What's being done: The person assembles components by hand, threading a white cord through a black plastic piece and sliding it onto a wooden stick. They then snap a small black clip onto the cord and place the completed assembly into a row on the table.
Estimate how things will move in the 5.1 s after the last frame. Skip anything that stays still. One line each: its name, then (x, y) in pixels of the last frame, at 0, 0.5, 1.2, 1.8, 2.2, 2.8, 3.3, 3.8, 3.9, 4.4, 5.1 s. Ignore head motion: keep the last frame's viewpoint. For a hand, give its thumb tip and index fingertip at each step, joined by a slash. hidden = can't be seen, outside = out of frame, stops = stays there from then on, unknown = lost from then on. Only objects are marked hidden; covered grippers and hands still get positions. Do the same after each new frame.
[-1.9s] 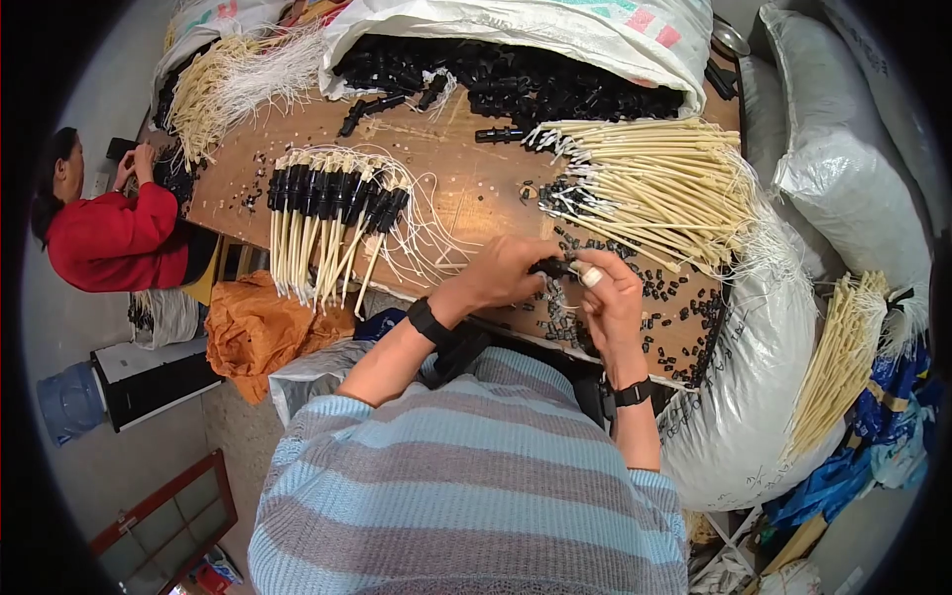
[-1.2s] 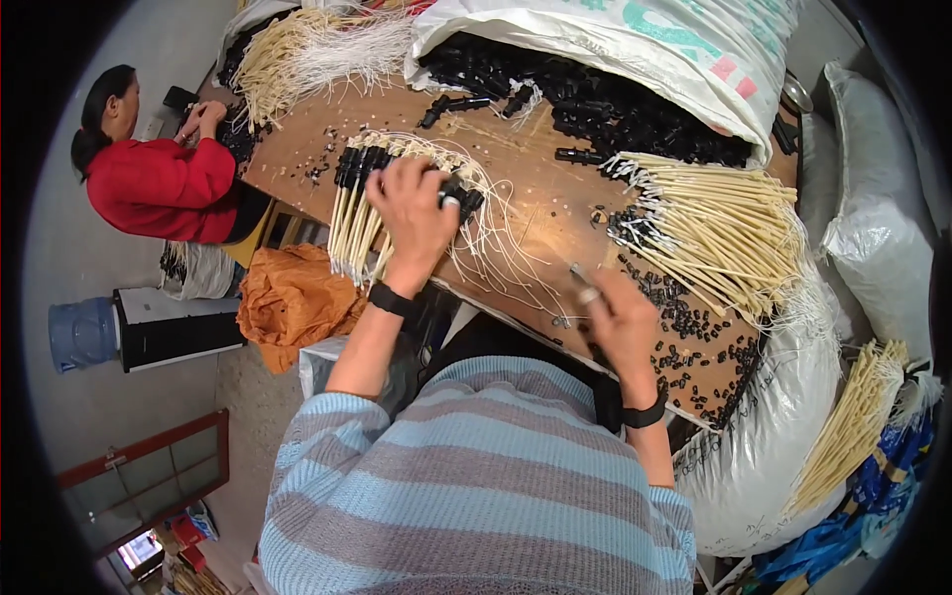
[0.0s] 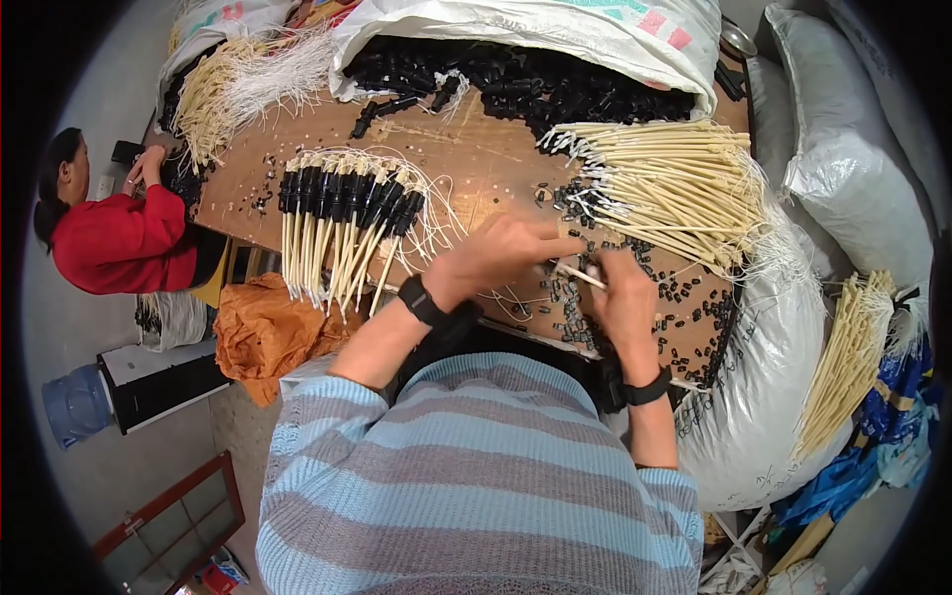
wooden stick with white cord: (567, 269) (461, 228) (496, 252) (500, 268) (523, 293) (535, 269) (525, 271) (491, 270) (482, 270) (370, 221) hidden
black plastic sleeve: (495, 205) (473, 215) (532, 251) (543, 277) (549, 293) (559, 271) (556, 272) (553, 272) (558, 275) hidden hidden
left hand: (537, 268)/(568, 249) (485, 229)/(492, 220) (514, 257)/(541, 243) (523, 260)/(539, 259) (522, 254)/(523, 238) (546, 268)/(565, 248) (542, 264)/(557, 243) (541, 282)/(556, 264) (538, 282)/(551, 267) (421, 190)/(419, 157) (483, 193)/(503, 151)
right hand: (593, 269)/(599, 265) (616, 271)/(616, 269) (564, 267)/(561, 256) (549, 281)/(547, 264) (568, 286)/(567, 284) (572, 270)/(571, 263) (575, 273)/(572, 264) (564, 286)/(571, 271) (555, 283)/(566, 273) (538, 287)/(542, 268) (679, 256)/(682, 246)

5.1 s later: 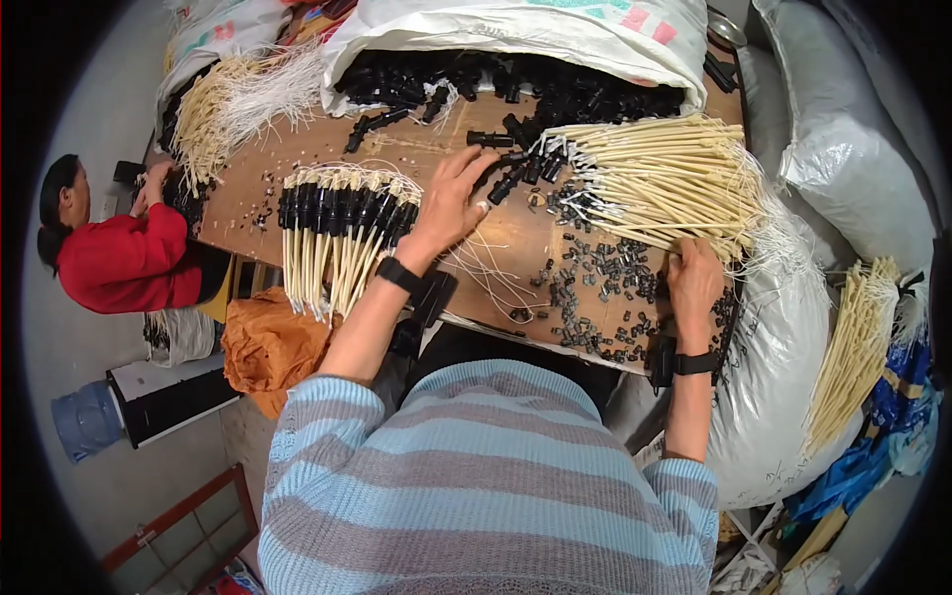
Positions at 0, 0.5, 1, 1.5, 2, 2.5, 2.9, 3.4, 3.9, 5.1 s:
wooden stick with white cord: hidden (580, 229) (560, 256) (490, 253) (504, 252) (500, 270) (505, 280) (541, 278) (540, 270) (334, 242)
black plastic sleeve: (501, 189) (517, 209) (521, 233) (523, 234) (527, 248) (543, 278) (554, 280) (566, 281) (565, 269) hidden
left hand: (477, 201)/(495, 158) (514, 215)/(526, 195) (524, 240)/(525, 232) (527, 253)/(529, 242) (516, 259)/(532, 238) (523, 277)/(551, 264) (534, 275)/(546, 269) (544, 249)/(552, 240) (556, 263)/(561, 249) (376, 206)/(367, 176)
right hand: (677, 253)/(680, 243) (625, 275)/(625, 260) (603, 298)/(599, 274) (628, 279)/(630, 281) (563, 277)/(563, 265) (556, 281)/(554, 265) (552, 285)/(547, 270) (583, 265)/(580, 273) (571, 268)/(568, 267) (541, 275)/(548, 256)

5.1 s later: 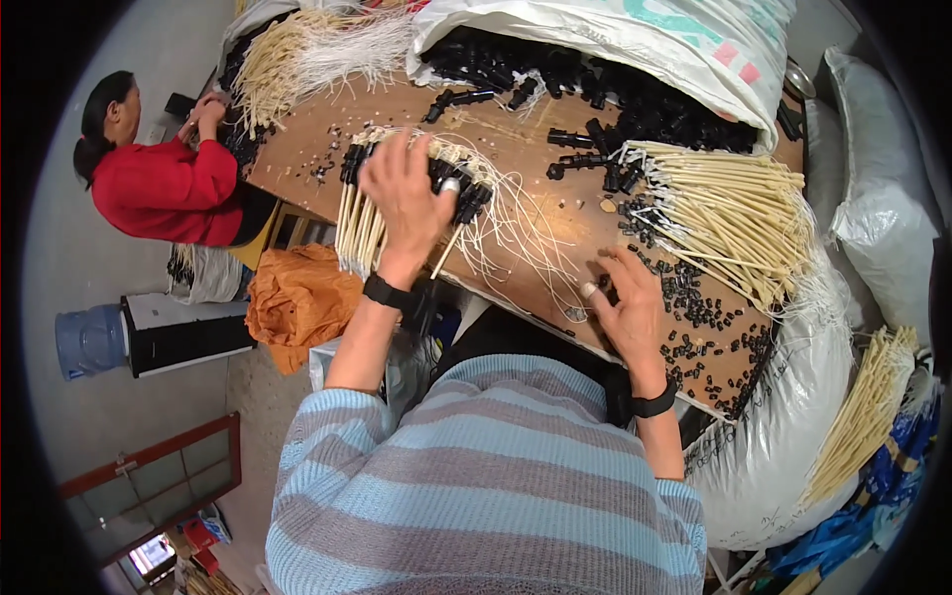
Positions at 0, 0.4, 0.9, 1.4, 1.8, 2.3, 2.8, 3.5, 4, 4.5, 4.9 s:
wooden stick with white cord: hidden hidden (661, 244) (627, 283) (548, 232) (591, 262) (564, 259) (573, 270) (584, 287) (594, 279) (606, 273)
black plastic sleeve: (582, 161) (580, 170) (584, 220) (585, 246) (563, 222) (606, 258) (595, 265) (605, 278) (613, 294) (620, 292) (625, 291)
small black clip: hidden hidden hidden hidden hidden hidden hidden hidden (617, 247) (624, 262) (630, 273)
left hand: (448, 178)/(446, 147) (577, 178)/(582, 166) (576, 232)/(595, 212) (582, 240)/(603, 242) (573, 246)/(581, 235) (598, 273)/(608, 262) (575, 269)/(601, 253) (595, 281)/(621, 266) (603, 251)/(621, 241) (622, 276)/(639, 268) (615, 274)/(638, 261)
right hand: (599, 278)/(609, 261) (727, 281)/(730, 264) (683, 282)/(684, 268) (651, 311)/(665, 277) (668, 303)/(670, 308) (617, 293)/(620, 275) (626, 286)/(626, 275) (617, 292)/(617, 276) (629, 293)/(628, 282) (635, 283)/(631, 281) (641, 281)/(642, 273)

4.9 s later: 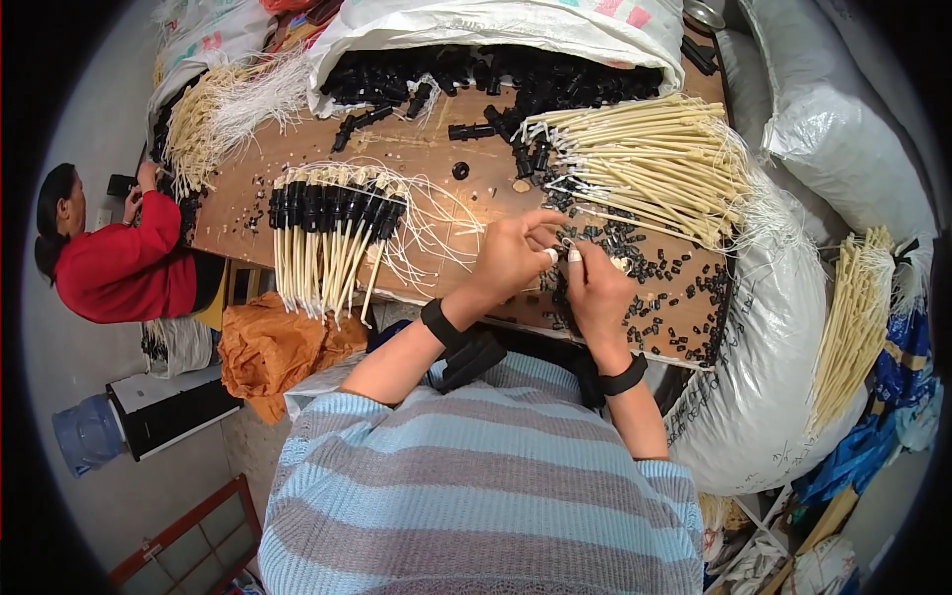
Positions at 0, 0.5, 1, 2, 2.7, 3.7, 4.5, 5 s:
wooden stick with white cord: (538, 253) (521, 255) (482, 254) hidden hidden hidden hidden hidden
wooden stick with white cord: hidden hidden hidden (619, 222) (585, 233) (524, 235) (502, 258) (533, 261)
black plastic sleeve: hidden hidden hidden (527, 168) (536, 191) (527, 233) (550, 254) (563, 267)
left hand: (547, 252)/(567, 233) (548, 263)/(573, 243) (528, 263)/(538, 257) (504, 175)/(518, 159) (529, 203)/(545, 183) (521, 248)/(532, 232) (531, 260)/(544, 252) (526, 184)/(539, 167)
right hand: (576, 253)/(575, 244) (590, 261)/(583, 252) (552, 265)/(558, 256) (660, 237)/(660, 230) (610, 272)/(608, 249) (560, 265)/(560, 251) (557, 270)/(553, 252) (584, 262)/(580, 261)

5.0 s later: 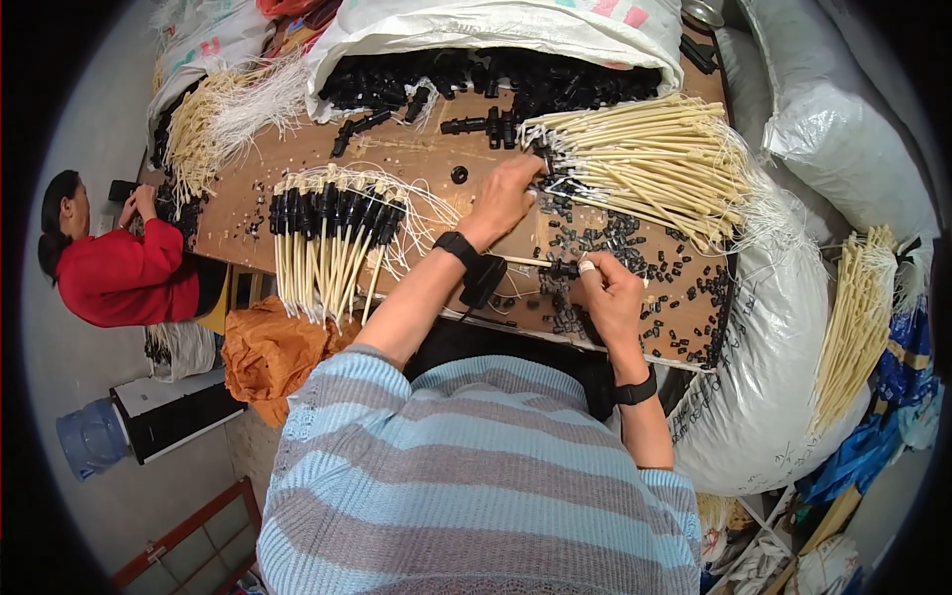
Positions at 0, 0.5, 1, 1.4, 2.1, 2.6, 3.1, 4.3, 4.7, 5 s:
wooden stick with white cord: (535, 263) (543, 263) (551, 262) (549, 254) (480, 269) (309, 237) hidden hidden hidden hidden
wooden stick with white cord: hidden hidden hidden hidden hidden hidden hidden (558, 233) (549, 253) (535, 268)
black plastic sleeve: (463, 125) (463, 125) (463, 125) (463, 125) (463, 125) (463, 125) hidden (511, 209) (537, 248) (528, 238)
wooden stick with white cord: hidden hidden hidden hidden hidden hidden hidden (620, 232) (620, 232) (593, 227)
small black clip: hidden hidden (564, 246) (581, 262) hidden hidden hidden hidden hidden hidden
left hand: (529, 186)/(541, 169) (564, 255)/(584, 251) (544, 245)/(558, 230) (548, 266)/(572, 242) (522, 271)/(535, 254) (351, 194)/(339, 166) (484, 154)/(483, 132) (504, 222)/(525, 209) (519, 237)/(541, 232) (551, 261)/(581, 252)
right hand: (586, 264)/(582, 263) (574, 260)/(570, 256) (573, 264)/(575, 251) (590, 274)/(584, 250) (550, 270)/(555, 247) (519, 264)/(520, 241) (663, 229)/(670, 222) (604, 270)/(594, 246) (582, 274)/(569, 249) (604, 272)/(603, 241)

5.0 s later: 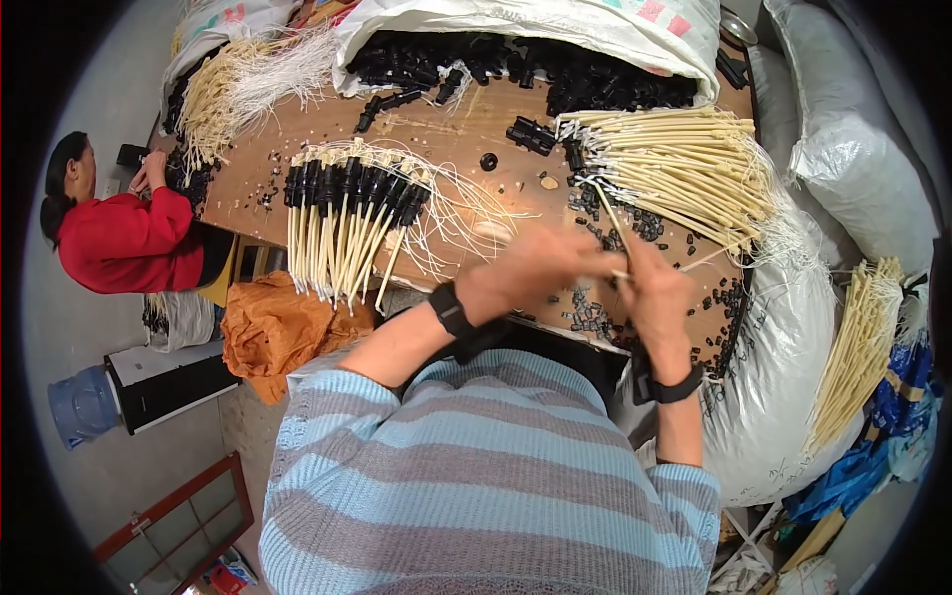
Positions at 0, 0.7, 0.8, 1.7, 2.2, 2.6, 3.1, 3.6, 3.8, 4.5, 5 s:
wooden stick with white cord: (555, 263) (517, 223) (540, 231) (522, 246) (532, 260) (569, 264) (563, 253) stops
black plastic sleeve: (550, 233) (531, 209) (558, 216) (571, 255) (586, 264) (597, 271) (583, 259) (579, 257) (578, 256) hidden hidden
small black clip: hidden hidden hidden hidden hidden (585, 227) (587, 246) (587, 245) (585, 247) stops
left hand: (573, 259)/(604, 251) (536, 222)/(535, 224) (562, 233)/(565, 235) (546, 263)/(575, 249) (564, 256)/(580, 247) (571, 235)/(592, 219) (575, 248)/(586, 239) (568, 249)/(586, 235) (568, 248)/(582, 232) (575, 250)/(585, 241) (571, 246)/(584, 242)
right hand: (623, 273)/(625, 243) (680, 286)/(660, 289) (616, 281)/(613, 265) (584, 266)/(583, 254) (585, 275)/(584, 260) (617, 270)/(613, 263) (598, 262)/(599, 249) (593, 265)/(594, 252) (592, 264)/(593, 251) (595, 263)/(597, 256) (593, 271)/(594, 260)

